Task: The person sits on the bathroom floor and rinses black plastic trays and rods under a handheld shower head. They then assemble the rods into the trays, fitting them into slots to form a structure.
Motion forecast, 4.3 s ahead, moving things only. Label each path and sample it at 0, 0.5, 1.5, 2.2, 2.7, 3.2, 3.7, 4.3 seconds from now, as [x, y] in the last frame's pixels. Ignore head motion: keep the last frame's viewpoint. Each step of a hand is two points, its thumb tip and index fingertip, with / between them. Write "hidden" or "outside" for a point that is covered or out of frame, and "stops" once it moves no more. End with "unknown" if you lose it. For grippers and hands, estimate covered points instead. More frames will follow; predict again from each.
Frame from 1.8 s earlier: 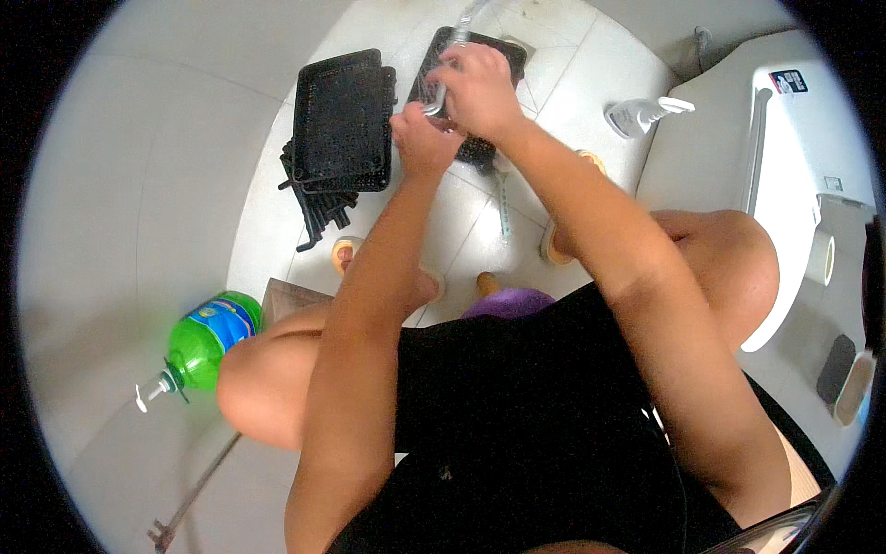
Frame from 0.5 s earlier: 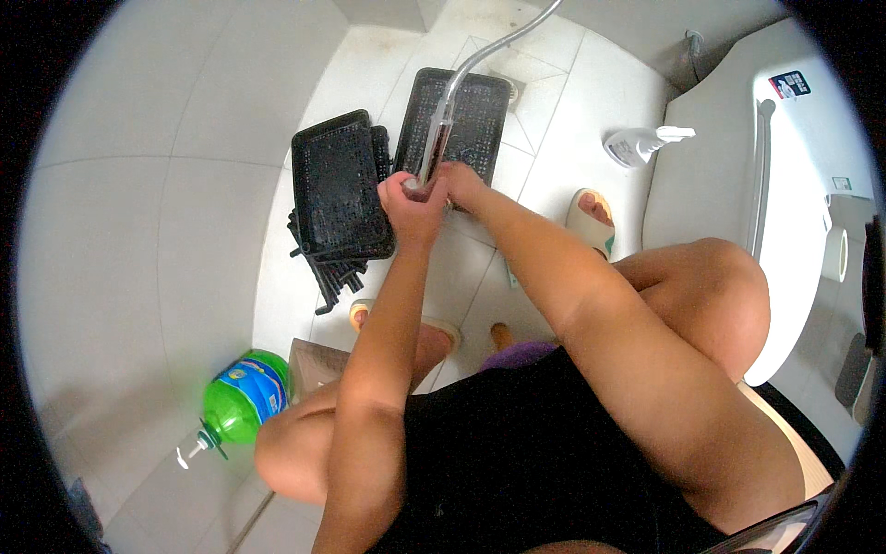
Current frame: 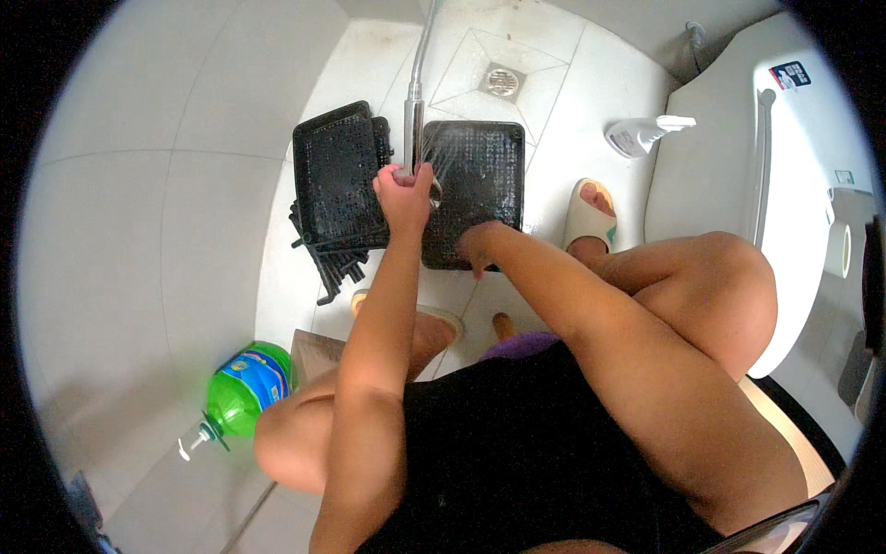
chrome handheld shower head: [424, 186] [431, 192] [424, 176] [398, 232] [402, 231] [352, 246] [343, 210] [357, 194]
stack of black plastic trays: [339, 177] [339, 177] [339, 177] [339, 177] [336, 174] [298, 195] [307, 154] [323, 164]
left hand: [428, 166]/[397, 167] [437, 173]/[410, 172] [440, 177]/[411, 168] [350, 188]/[370, 183] [355, 215]/[343, 239] [329, 243]/[319, 252] [331, 180]/[312, 167] [359, 180]/[333, 169]
right hand: [481, 271]/[471, 259] [473, 268]/[467, 254] [470, 160]/[471, 132] [436, 216]/[431, 212] [437, 221]/[432, 211] [391, 241]/[387, 233] [388, 207]/[388, 199] [404, 200]/[406, 188]

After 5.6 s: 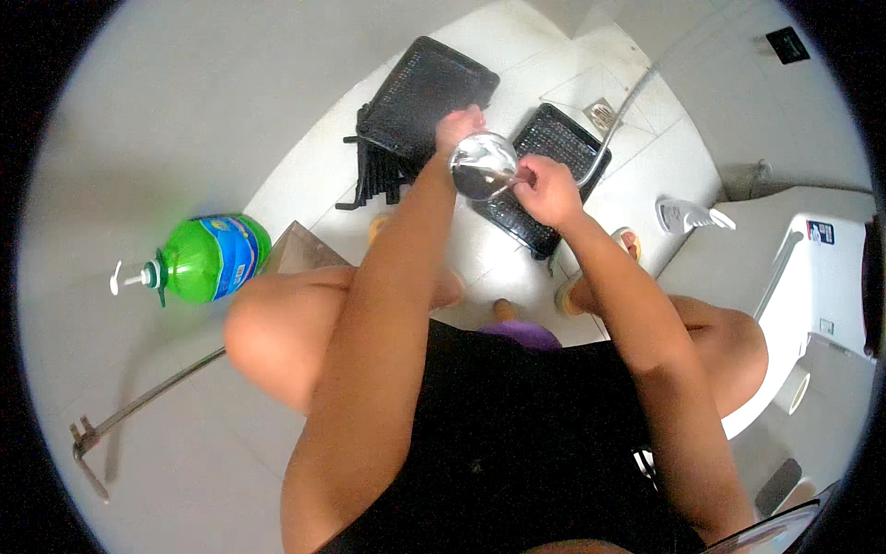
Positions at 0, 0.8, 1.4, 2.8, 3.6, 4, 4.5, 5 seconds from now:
chrome handheld shower head: [485, 166] [554, 178] [532, 168] [579, 95] [830, 291] [813, 308] [817, 317] [817, 314]
black plastic tray with wheels: [541, 177] [550, 128] [548, 114] [597, 111] [614, 145] [631, 155] [583, 125] [569, 126]
stack of black plastic trays: [426, 102] [450, 96] stops
left hand: [477, 112]/[477, 119] [500, 148]/[493, 141] [526, 118]/[534, 131] [565, 80]/[561, 90] [549, 90]/[541, 88] [559, 96]/[556, 97] [542, 153]/[528, 136] [545, 167]/[530, 151]
right hand: [520, 183]/[522, 174] [581, 197]/[586, 192] [565, 188]/[568, 180] [699, 94]/[693, 46] [819, 244]/[814, 232] [813, 253]/[809, 255] [827, 263]/[823, 253] [826, 170]/[817, 172]

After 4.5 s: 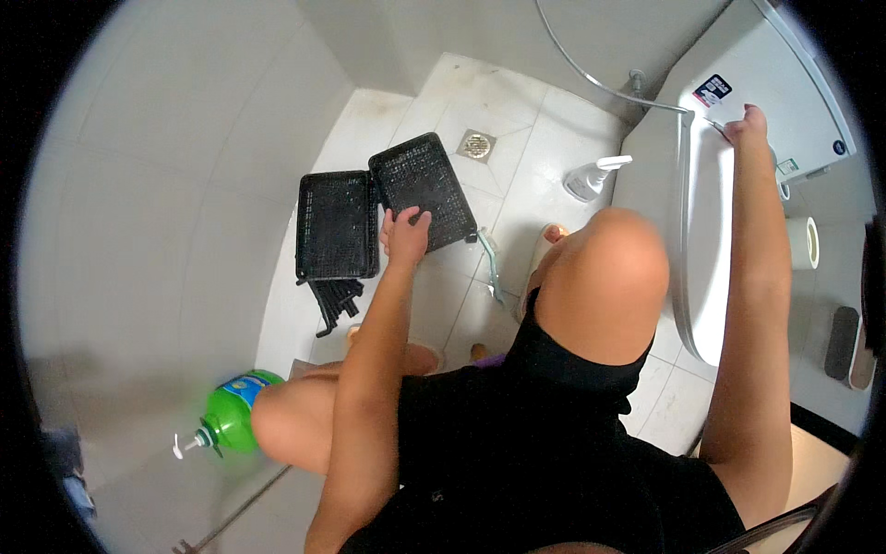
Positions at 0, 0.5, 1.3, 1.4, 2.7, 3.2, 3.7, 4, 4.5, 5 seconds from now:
black plastic tray with wheels: [422, 191] [426, 191] [435, 190] [434, 191] [462, 250] [457, 255] stops
bundle of black rods: [336, 296] [336, 296] [336, 296] [336, 296] [336, 296] [336, 296] [336, 282] [329, 282] stops
left hand: [435, 216]/[420, 208] [449, 222]/[433, 215] [436, 238]/[415, 236] [433, 238]/[411, 237] [410, 272]/[403, 261] [358, 279]/[351, 283] [361, 284]/[351, 293] [352, 295]/[346, 303] [354, 296]/[351, 300] [348, 294]/[340, 300]
right hand: [748, 104]/[739, 98] [636, 37]/[633, 48] [520, 381]/[495, 305] [521, 381]/[498, 305] [581, 348]/[596, 291] [499, 183]/[526, 210] [471, 176]/[495, 198] [449, 197]/[467, 216] [447, 201]/[465, 219] [442, 202]/[456, 222]

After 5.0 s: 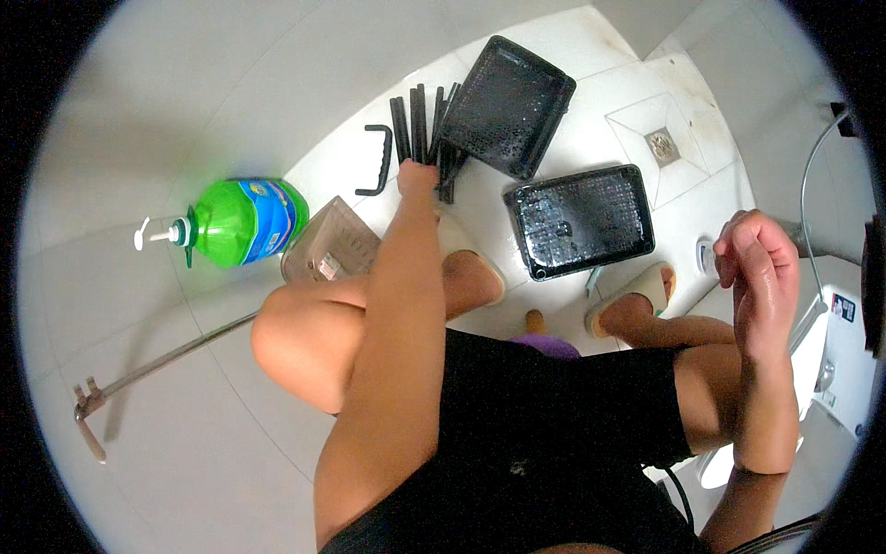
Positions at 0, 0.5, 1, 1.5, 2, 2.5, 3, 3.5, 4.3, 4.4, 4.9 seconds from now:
black plastic tray with wheels: [580, 222] [580, 222] [580, 222] [580, 222] [580, 222] [580, 222] [580, 222] [580, 222] [561, 221] stops
bundle of black rods: [419, 138] [380, 84] [353, 70] [736, 55] [762, 88] [779, 112] [617, 113] [561, 229] [521, 235] stops
single black rod: hidden hidden hidden hidden hidden hidden [664, 115] [689, 149] [661, 177] [657, 173] [649, 154]
left hand: [432, 168]/[416, 167] [400, 121]/[382, 123] [374, 106]/[356, 105] [699, 100]/[690, 59] [791, 75]/[770, 42] [629, 103]/[603, 79] [636, 93]/[643, 89] [584, 232]/[576, 221] [544, 238]/[544, 235] stops
right hand: [740, 228]/[727, 251] [696, 176]/[681, 205] [627, 200]/[624, 211] [731, 24]/[723, 28] unknown

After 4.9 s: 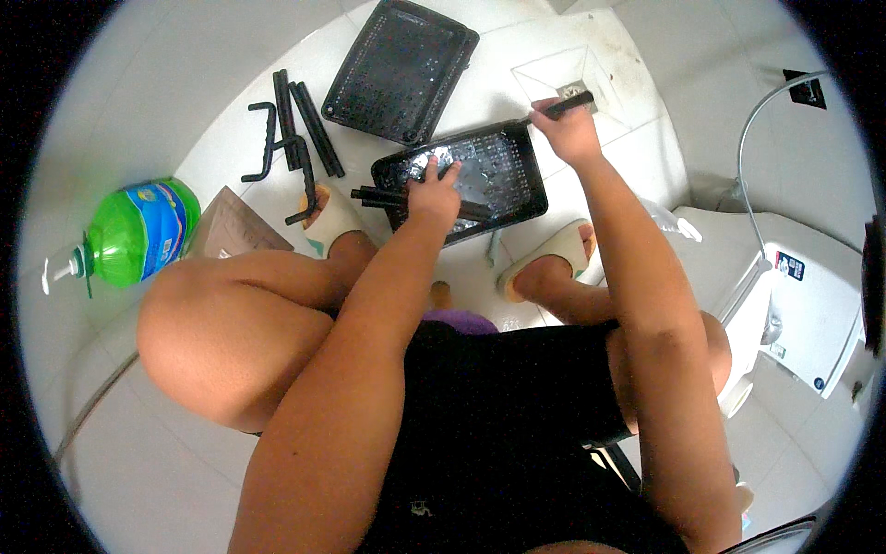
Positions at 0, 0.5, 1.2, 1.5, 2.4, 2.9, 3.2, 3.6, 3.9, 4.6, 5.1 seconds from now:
black plastic tray with wheels: [461, 181] [500, 169] [490, 179] [493, 177] outside [754, 54] [737, 55] [719, 56] outside [707, 37] hidden
bundle of black rods: [419, 204] [431, 199] [438, 196] [381, 174] outside outside outside outside outside outside outside
single black rod: [561, 107] [593, 89] [600, 105] [571, 176] [760, 133] [764, 157] [792, 169] [751, 154] [773, 161] [733, 145] [762, 158]
left hand: [445, 206]/[448, 203] [454, 206]/[455, 187] [460, 196]/[455, 183] [404, 137]/[394, 147] outside outside unknown
right hand: [533, 112]/[535, 107] [584, 71]/[587, 68] [591, 75]/[582, 72] [555, 144]/[554, 157] [824, 113]/[803, 105] [810, 143]/[789, 133] [839, 158]/[825, 141] [780, 112]/[767, 113] [831, 147]/[816, 133] [758, 103]/[747, 99] [839, 147]/[811, 139]

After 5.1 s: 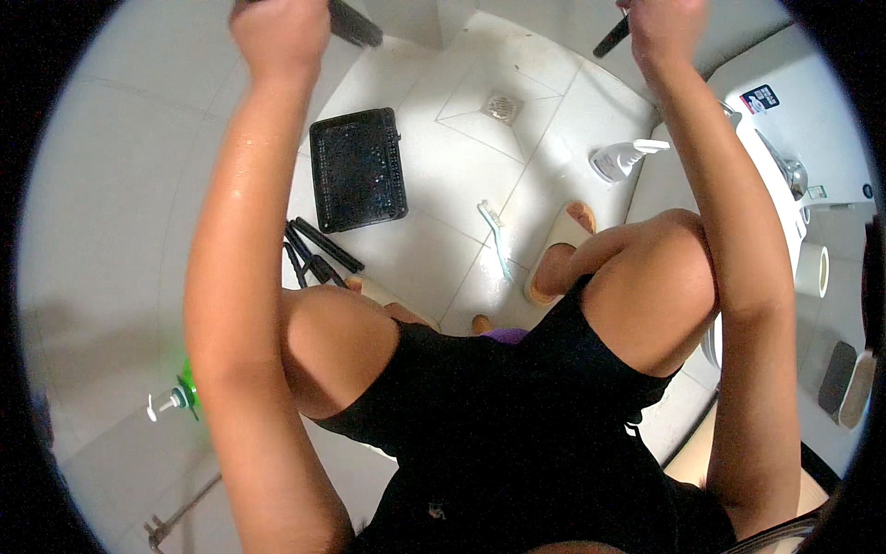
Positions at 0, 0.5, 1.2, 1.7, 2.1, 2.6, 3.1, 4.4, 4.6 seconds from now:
black plastic tray with wheels: hidden hidden hidden [474, 42] [441, 40] [393, 41] [480, 51] [457, 230] [466, 225]
bundle of black rods: [339, 19] [343, 48] [345, 63] [362, 95] [344, 46] [355, 91] [373, 109] [389, 275] [435, 247]
single black rod: [616, 33] [610, 49] [610, 40] [589, 87] [594, 29] [579, 74] [595, 86] [482, 150] [488, 122]
left hand: outside outside/[333, 13] outside/[327, 9] [380, 66]/[378, 69] outside [358, 48]/[353, 50] [389, 76]/[389, 85] [406, 254]/[397, 250] [454, 248]/[452, 232]
right hand: outside outside outside [570, 26]/[570, 38] outside outside/[571, 3] [574, 25]/[576, 34] [449, 133]/[465, 137] [472, 104]/[493, 120]

